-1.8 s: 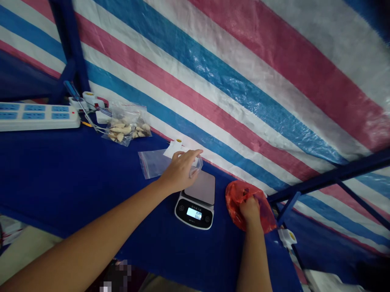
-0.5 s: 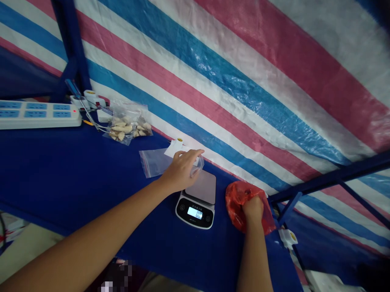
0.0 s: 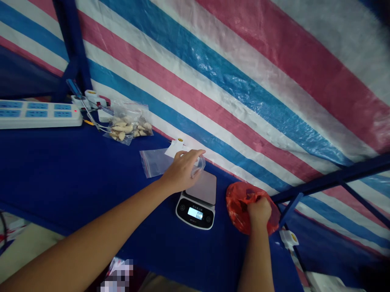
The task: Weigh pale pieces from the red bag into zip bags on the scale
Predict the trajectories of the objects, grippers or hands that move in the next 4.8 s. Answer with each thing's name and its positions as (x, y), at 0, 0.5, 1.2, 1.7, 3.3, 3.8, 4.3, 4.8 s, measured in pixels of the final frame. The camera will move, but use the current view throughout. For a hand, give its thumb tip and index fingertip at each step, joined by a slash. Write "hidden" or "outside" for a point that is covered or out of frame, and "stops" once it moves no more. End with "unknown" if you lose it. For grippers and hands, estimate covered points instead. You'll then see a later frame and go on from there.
clear zip bag: (199, 165) (199, 166) (199, 166) (200, 166) (199, 169) (201, 168) (205, 180) (208, 189)
handful of pale pieces: hidden hidden hidden hidden (202, 244) (217, 167) (206, 176) (198, 183)
left hand: (199, 168)/(206, 154) (199, 169)/(207, 154) (199, 169)/(207, 155) (199, 169)/(207, 156) (204, 176)/(209, 157) (203, 177)/(209, 154) (210, 175)/(224, 151) (182, 143)/(179, 142)

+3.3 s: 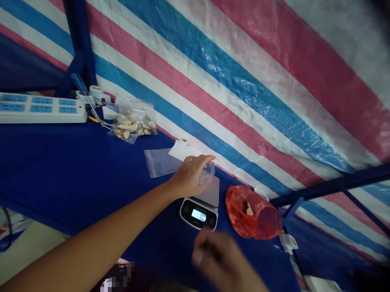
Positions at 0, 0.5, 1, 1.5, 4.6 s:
clear zip bag: (207, 172) (208, 172) (210, 183) (211, 192) (211, 190)
handful of pale pieces: (210, 249) (224, 172) (214, 178) (203, 184) (203, 184)
left hand: (210, 179)/(216, 160) (209, 179)/(216, 158) (216, 178)/(231, 154) (189, 144)/(186, 143) (188, 163)/(178, 164)
right hand: (204, 226)/(204, 231) (217, 174)/(218, 162) (220, 171)/(213, 173) (233, 201)/(227, 202) (251, 218)/(256, 225)

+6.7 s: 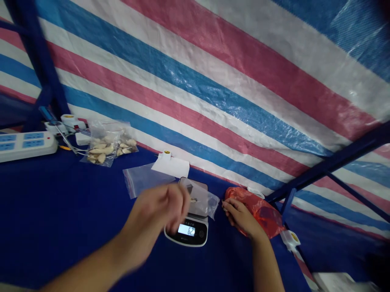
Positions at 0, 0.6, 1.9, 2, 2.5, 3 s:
few pale pieces: (224, 204) (225, 200) (222, 209) (220, 211) (205, 202) (205, 202)
right hand: (222, 201)/(225, 210) (224, 200)/(222, 201) (222, 207)/(226, 213) (220, 207)/(225, 212) (227, 196)/(223, 201) (225, 199)/(223, 198)

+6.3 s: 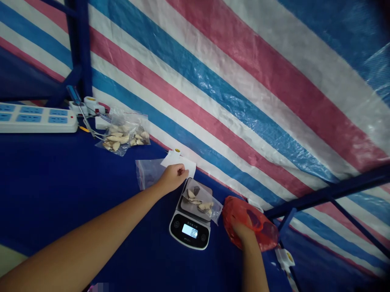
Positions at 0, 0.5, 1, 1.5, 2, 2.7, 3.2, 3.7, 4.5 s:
right hand: (233, 216)/(234, 212) (239, 207)/(236, 206) (235, 207)/(235, 204) (244, 207)/(242, 211) (246, 206)/(247, 215) (253, 207)/(252, 210) (249, 211)/(250, 213) (249, 207)/(250, 217) (245, 217)/(246, 217)

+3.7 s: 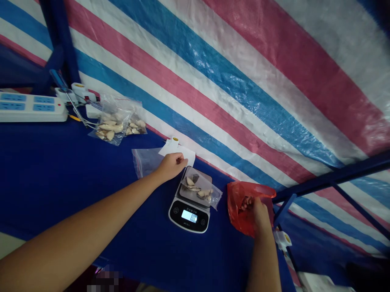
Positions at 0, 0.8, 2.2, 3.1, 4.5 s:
few pale pieces: (249, 202) (245, 204) (206, 189) (206, 189) hidden
right hand: (248, 193)/(249, 202) (244, 203)/(245, 202) (225, 193)/(221, 194) (227, 192)/(225, 199) (215, 181)/(215, 188)

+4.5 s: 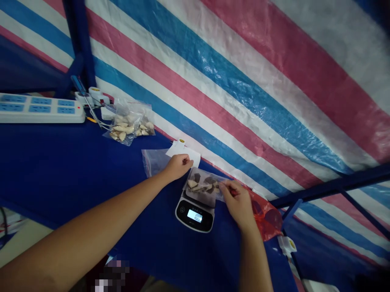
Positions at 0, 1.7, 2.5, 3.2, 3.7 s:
clear zip bag: (207, 186) (207, 186) (207, 186) (217, 183) (221, 181)
handful of pale pieces: (194, 183) (197, 184) (197, 184) (207, 182) (210, 178)
left hand: (193, 162)/(186, 166) (187, 152)/(182, 158) (189, 156)/(183, 161) stops
right hand: (221, 182)/(220, 189) (235, 180)/(229, 189) (228, 179)/(229, 180) (241, 183)/(232, 177) (246, 183)/(235, 178)

